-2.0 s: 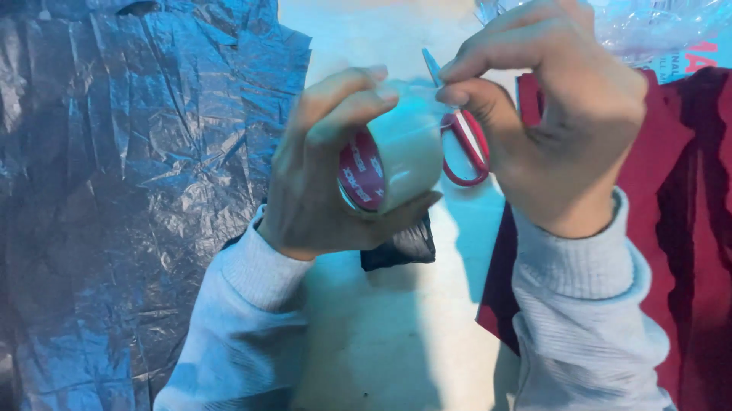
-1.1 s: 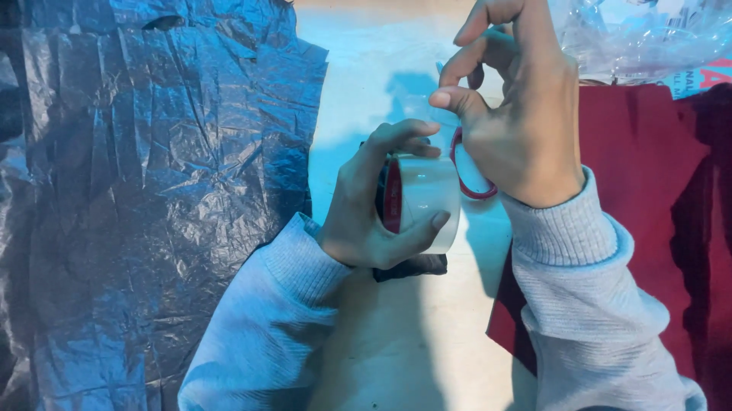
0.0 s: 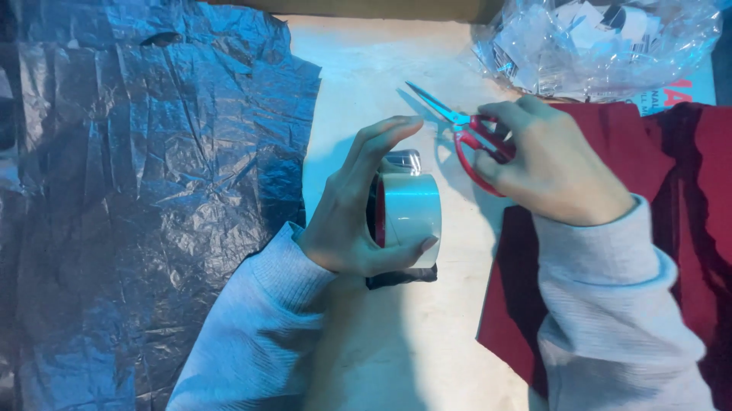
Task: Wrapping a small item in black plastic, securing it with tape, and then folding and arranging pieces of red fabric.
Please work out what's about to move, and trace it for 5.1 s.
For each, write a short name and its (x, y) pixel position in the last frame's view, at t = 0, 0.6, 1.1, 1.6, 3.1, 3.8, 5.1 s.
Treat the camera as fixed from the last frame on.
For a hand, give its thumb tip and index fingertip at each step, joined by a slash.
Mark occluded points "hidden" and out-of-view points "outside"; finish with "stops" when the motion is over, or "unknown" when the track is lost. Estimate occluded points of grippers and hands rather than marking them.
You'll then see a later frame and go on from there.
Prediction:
roll of clear tape with red core: (408, 219) (406, 221) (407, 226) (405, 224) (404, 222) (405, 222) (434, 57)
red-handled scissors: (469, 130) (523, 169) (488, 187) (489, 183) (481, 180) (460, 129) (460, 134)
left hand: (432, 237)/(416, 130) (432, 247)/(415, 133) (432, 248)/(414, 133) (430, 246)/(412, 134) (429, 245)/(409, 134) (428, 246)/(396, 121) (354, 156)/(427, 177)
right hand: (468, 150)/(476, 126) (518, 211)/(495, 153) (492, 235)/(453, 184) (492, 222)/(454, 178) (483, 213)/(455, 177) (456, 146)/(472, 122) (426, 97)/(418, 158)

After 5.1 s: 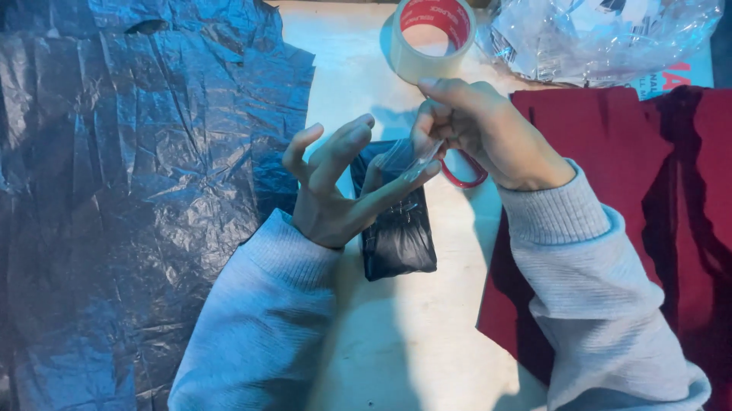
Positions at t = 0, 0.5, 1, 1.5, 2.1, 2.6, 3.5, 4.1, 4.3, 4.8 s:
small black plastic-wrapped package: (395, 211) (395, 211) (394, 200) (390, 178) (392, 179) (391, 179) (355, 112) (390, 166) (384, 150) (356, 134)
strip of clear tape: (409, 158) (411, 123) (433, 124) (393, 168) (380, 172) (382, 172) (446, 115) (446, 130) (440, 147) (383, 167)
left hand: (352, 146)/(428, 166) (340, 141)/(327, 116) (371, 141)/(336, 106) (347, 128)/(366, 115) (361, 149)/(368, 119) (372, 153)/(368, 109) (275, 132)/(275, 102) (376, 180)/(374, 132) (374, 167)/(345, 94) (354, 146)/(339, 93)
right hand: (425, 84)/(418, 148) (443, 107)/(437, 108) (462, 129)/(463, 117) (416, 159)/(414, 164) (402, 164)/(399, 166) (405, 164)/(406, 173) (423, 157)/(472, 122) (455, 156)/(479, 130) (459, 169)/(476, 145) (405, 163)/(410, 167)

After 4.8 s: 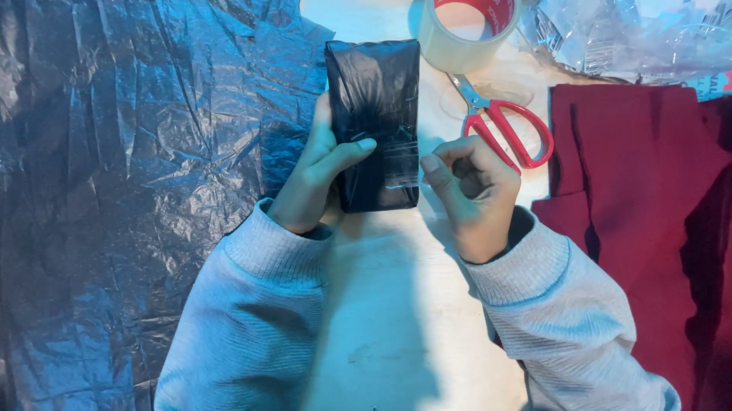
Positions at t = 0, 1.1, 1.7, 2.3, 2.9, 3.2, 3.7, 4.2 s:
left hand: (372, 139)/(359, 76) (386, 156)/(359, 87) (395, 185)/(356, 84) (401, 169)/(358, 84) (404, 169)/(359, 82) (405, 159)/(360, 77) (413, 169)/(370, 86) (401, 171)/(348, 75)
right hand: (427, 160)/(433, 164) (416, 161)/(423, 164) (415, 158)/(422, 165) (408, 160)/(425, 165) (412, 161)/(423, 147) (420, 157)/(425, 154) (441, 144)/(435, 164) (431, 153)/(427, 133)

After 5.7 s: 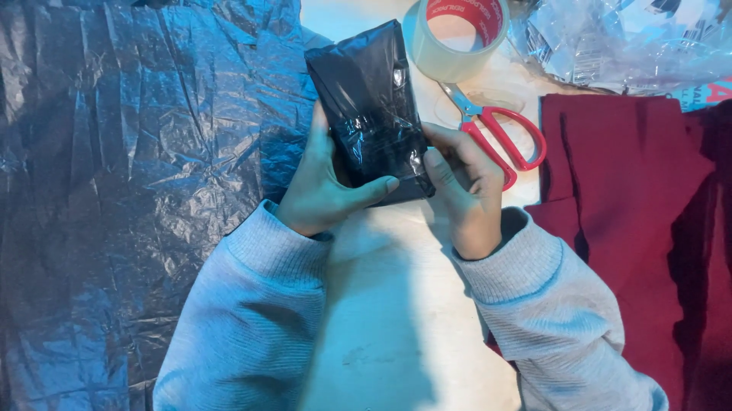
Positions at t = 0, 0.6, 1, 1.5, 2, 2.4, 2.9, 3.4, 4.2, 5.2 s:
small black plastic-wrapped package: (369, 114) (392, 120) (401, 163) (389, 163) (394, 175) (363, 110) (400, 169) (399, 166) (394, 179) (406, 206)
left hand: (396, 178)/(347, 78) (311, 118)/(361, 88) (382, 163)/(357, 80) (396, 162)/(376, 123) (366, 128)/(380, 143) (256, 96)/(319, 89) (337, 119)/(358, 122) (345, 122)/(347, 126) (376, 135)/(363, 85) (365, 133)/(393, 123)
right hand: (430, 154)/(425, 127) (440, 165)/(466, 135) (459, 149)/(465, 118) (418, 150)/(422, 143) (416, 156)/(431, 145) (424, 167)/(450, 116) (476, 131)/(465, 106) (499, 123)/(470, 106) (432, 154)/(425, 153) (447, 138)/(441, 117)

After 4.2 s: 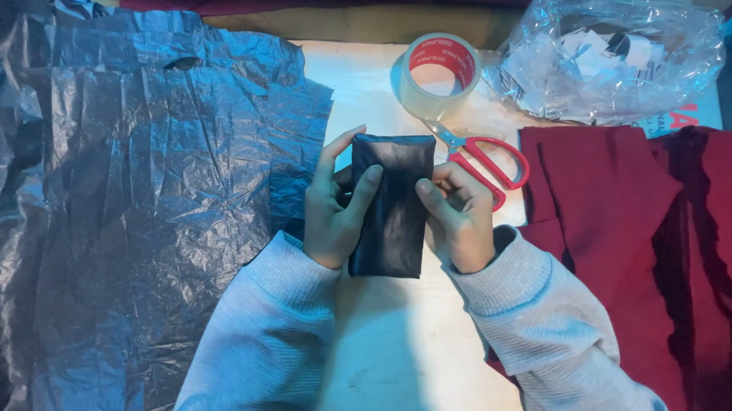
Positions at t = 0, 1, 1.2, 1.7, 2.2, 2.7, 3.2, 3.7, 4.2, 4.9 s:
small black plastic-wrapped package: (390, 205) (401, 229) (401, 225) (400, 184) (399, 189) (395, 207) (411, 191) (398, 201) (393, 154) (387, 165)
left hand: (372, 168)/(360, 126) (363, 167)/(387, 157) (374, 173)/(388, 159) (388, 181)/(385, 162) (385, 177)/(382, 169) (377, 165)/(364, 154) (395, 195)/(374, 146) (382, 179)/(375, 166) (288, 171)/(329, 129) (319, 169)/(315, 124)
right hand: (423, 182)/(417, 182) (434, 169)/(429, 151) (442, 167)/(432, 145) (412, 182)/(410, 156) (400, 187)/(406, 161) (424, 182)/(425, 149) (458, 173)/(459, 138) (450, 172)/(430, 144) (421, 187)/(447, 174) (435, 169)/(440, 165)

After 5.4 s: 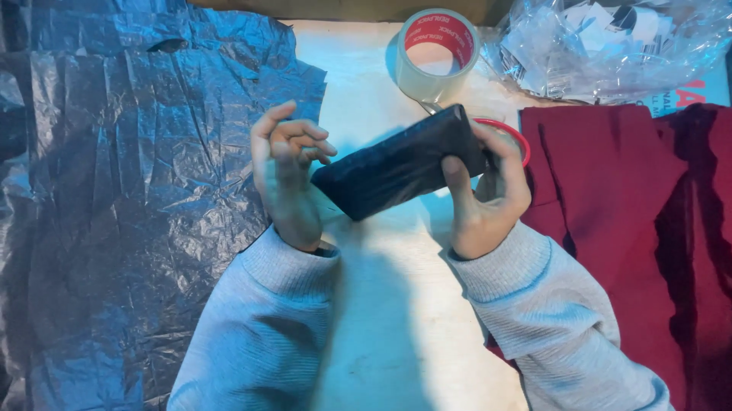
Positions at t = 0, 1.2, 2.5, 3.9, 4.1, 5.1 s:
small black plastic-wrapped package: (400, 162) (385, 190) (386, 194) (375, 196) (375, 199) (387, 196)
left hand: (274, 146)/(288, 105) (385, 184)/(382, 151) (386, 168)/(375, 158) (336, 142)/(331, 147) (339, 141)/(334, 157) (329, 137)/(331, 155)
right hand: (444, 152)/(476, 122) (429, 160)/(418, 142) (389, 182)/(401, 166) (416, 163)/(432, 189) (417, 163)/(435, 191) unknown

